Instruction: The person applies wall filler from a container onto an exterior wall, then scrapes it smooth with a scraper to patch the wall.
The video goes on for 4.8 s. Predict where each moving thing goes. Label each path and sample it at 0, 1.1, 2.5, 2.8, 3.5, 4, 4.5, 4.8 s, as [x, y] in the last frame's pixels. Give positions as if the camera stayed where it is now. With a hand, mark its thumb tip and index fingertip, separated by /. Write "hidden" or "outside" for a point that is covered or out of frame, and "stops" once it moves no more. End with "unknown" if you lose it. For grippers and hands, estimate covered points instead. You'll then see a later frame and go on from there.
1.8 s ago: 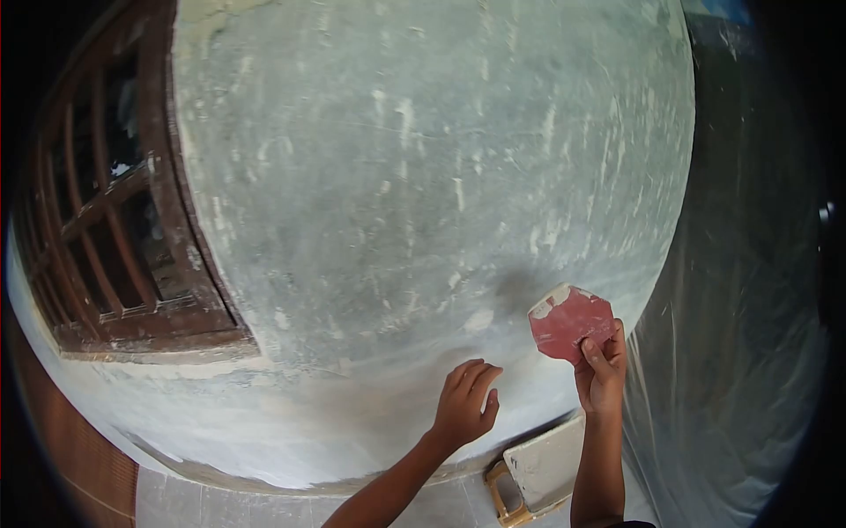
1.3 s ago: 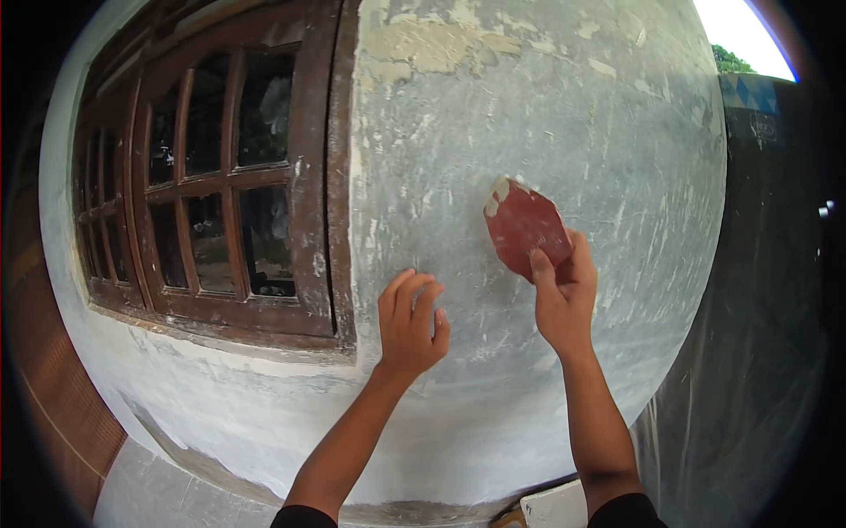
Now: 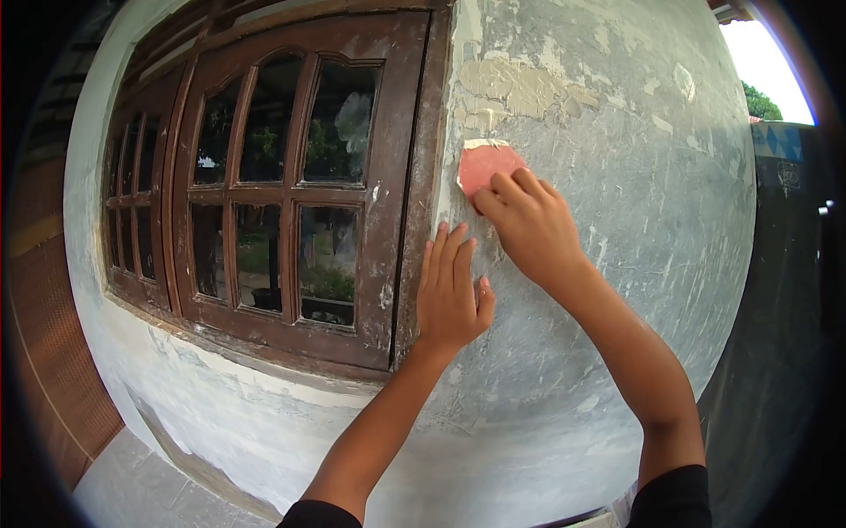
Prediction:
red octagonal scraper: [490, 173] [588, 154] [536, 74] [545, 69] [535, 75] [513, 64] [499, 65] [511, 53]
right hand: [496, 212]/[488, 200] [610, 159]/[616, 143] [552, 62]/[538, 41] [556, 52]/[547, 38] [544, 54]/[531, 41] [516, 47]/[504, 34] [505, 42]/[489, 29] [516, 29]/[501, 15]

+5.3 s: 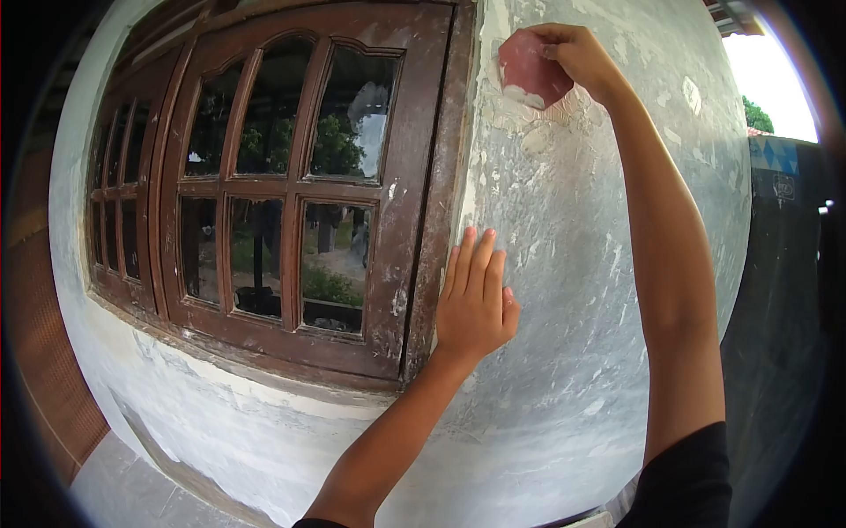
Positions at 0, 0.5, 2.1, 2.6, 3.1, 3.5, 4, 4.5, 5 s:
red octagonal scraper: [537, 70] [525, 79] [526, 60] [534, 41] [519, 73] [518, 66] [553, 56] [550, 61] [572, 44]
right hand: [542, 49]/[528, 35] [535, 49]/[516, 31] [531, 36]/[513, 24] [542, 24]/[527, 12] [521, 48]/[504, 37] [516, 40]/[497, 31] [562, 34]/[550, 23] [564, 43]/[554, 32] [585, 27]/[578, 19]

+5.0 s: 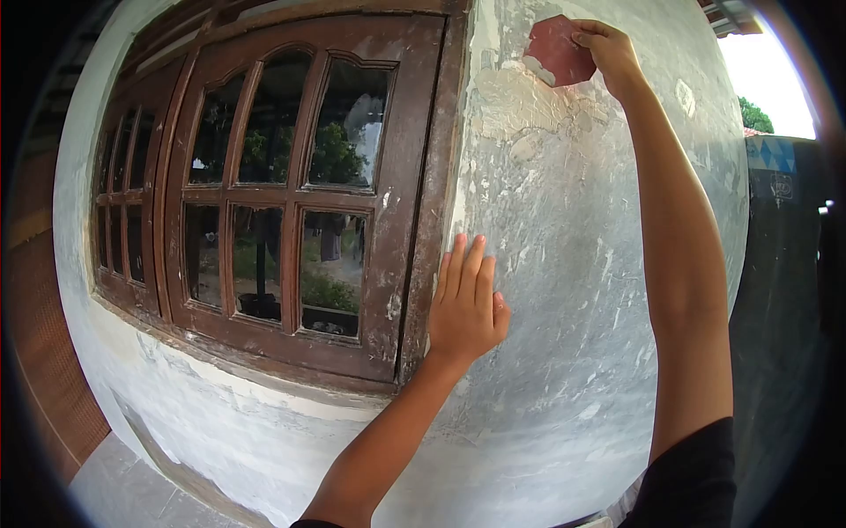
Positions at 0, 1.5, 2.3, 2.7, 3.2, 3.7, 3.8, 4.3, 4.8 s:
red octagonal scraper: [562, 51] [662, 435] outside outside outside outside outside [640, 448] [644, 323]
left hand: [493, 294]/[489, 258] [592, 515]/[597, 512] outside outside outside outside outside [583, 484]/[590, 474] [559, 371]/[576, 361]
right hand: [574, 34]/[567, 26] [677, 432]/[678, 429] outside outside outside outside outside [650, 451]/[649, 442] [656, 334]/[652, 333]

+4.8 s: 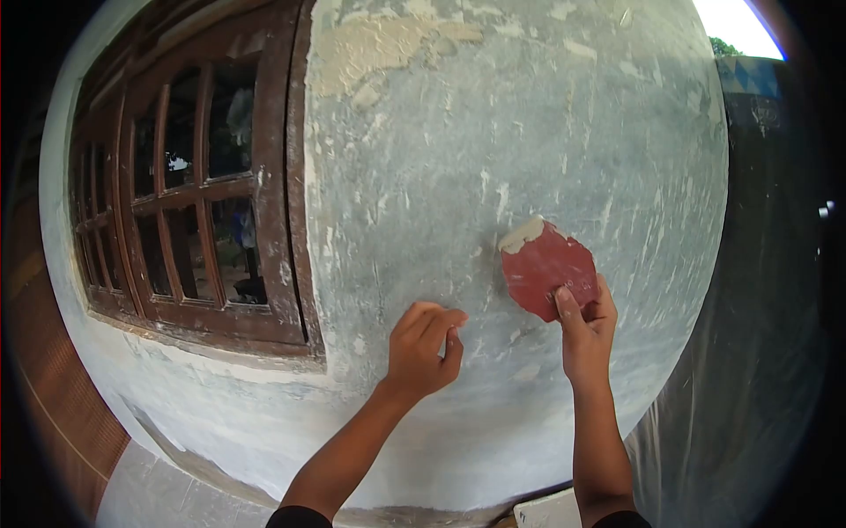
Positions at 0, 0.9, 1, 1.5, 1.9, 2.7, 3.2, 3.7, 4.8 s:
red octagonal scraper: [547, 271] [451, 63] [452, 66] [464, 74] [486, 1] [473, 5] [495, 0] [496, 19] outside
left hand: [446, 330]/[462, 318] [415, 202]/[409, 163] stops
right hand: [564, 286]/[564, 284] [449, 92]/[443, 83] [451, 94]/[443, 85] [476, 102]/[467, 93] outside outside outside [501, 0]/outside outside

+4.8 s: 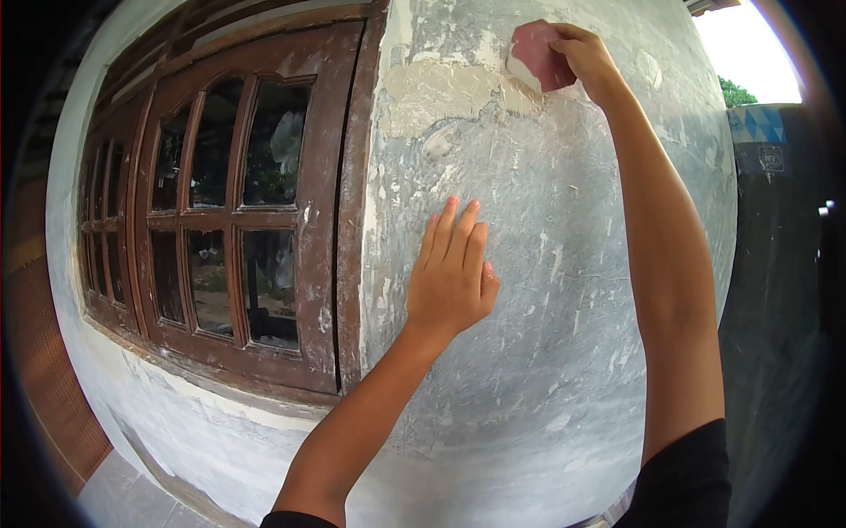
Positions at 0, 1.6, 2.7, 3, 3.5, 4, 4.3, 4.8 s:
red octagonal scraper: [543, 57] [533, 74] [544, 67] [554, 71] [588, 83] [592, 101] [574, 116] [571, 126]
right hand: [551, 41]/[542, 31] [546, 55]/[536, 45] [557, 46]/[550, 36] [567, 54]/[559, 44] [601, 72]/[597, 65] [602, 128]/[605, 116] [580, 146]/[570, 132] [573, 159]/[561, 141]

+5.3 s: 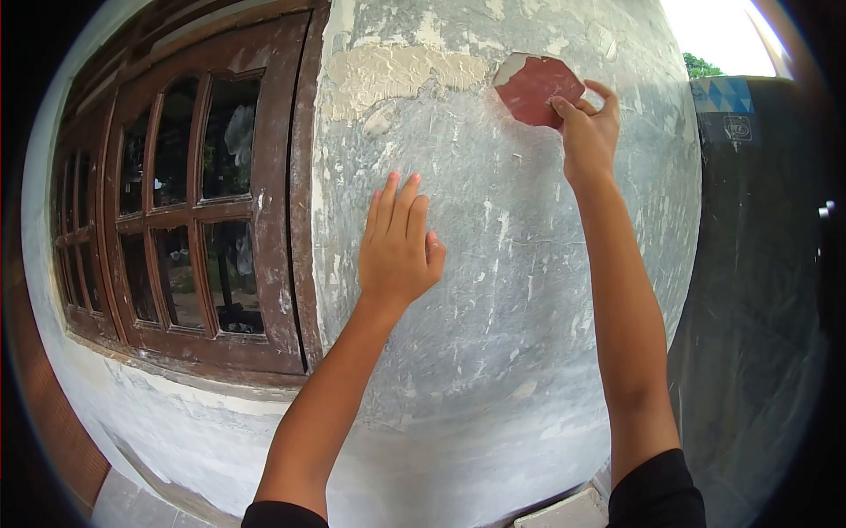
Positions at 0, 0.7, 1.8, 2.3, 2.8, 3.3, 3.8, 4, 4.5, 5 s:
red octagonal scraper: [538, 91] [518, 98] [616, 352] [599, 489] outside [561, 524] [558, 526] outside [586, 510] [605, 395]
left hand: [426, 235]/[425, 201] [426, 238]/[425, 203] [544, 448]/[554, 442] outside outside outside outside outside outside/[547, 520] [556, 439]/[562, 412]
right hand: [559, 101]/[578, 86] [534, 102]/[532, 102] [634, 349]/[637, 344] [607, 486]/[607, 485] outside [564, 523]/[568, 524] [563, 523]/[565, 524] [562, 527]/outside [597, 509]/[595, 509] [625, 395]/[618, 386]

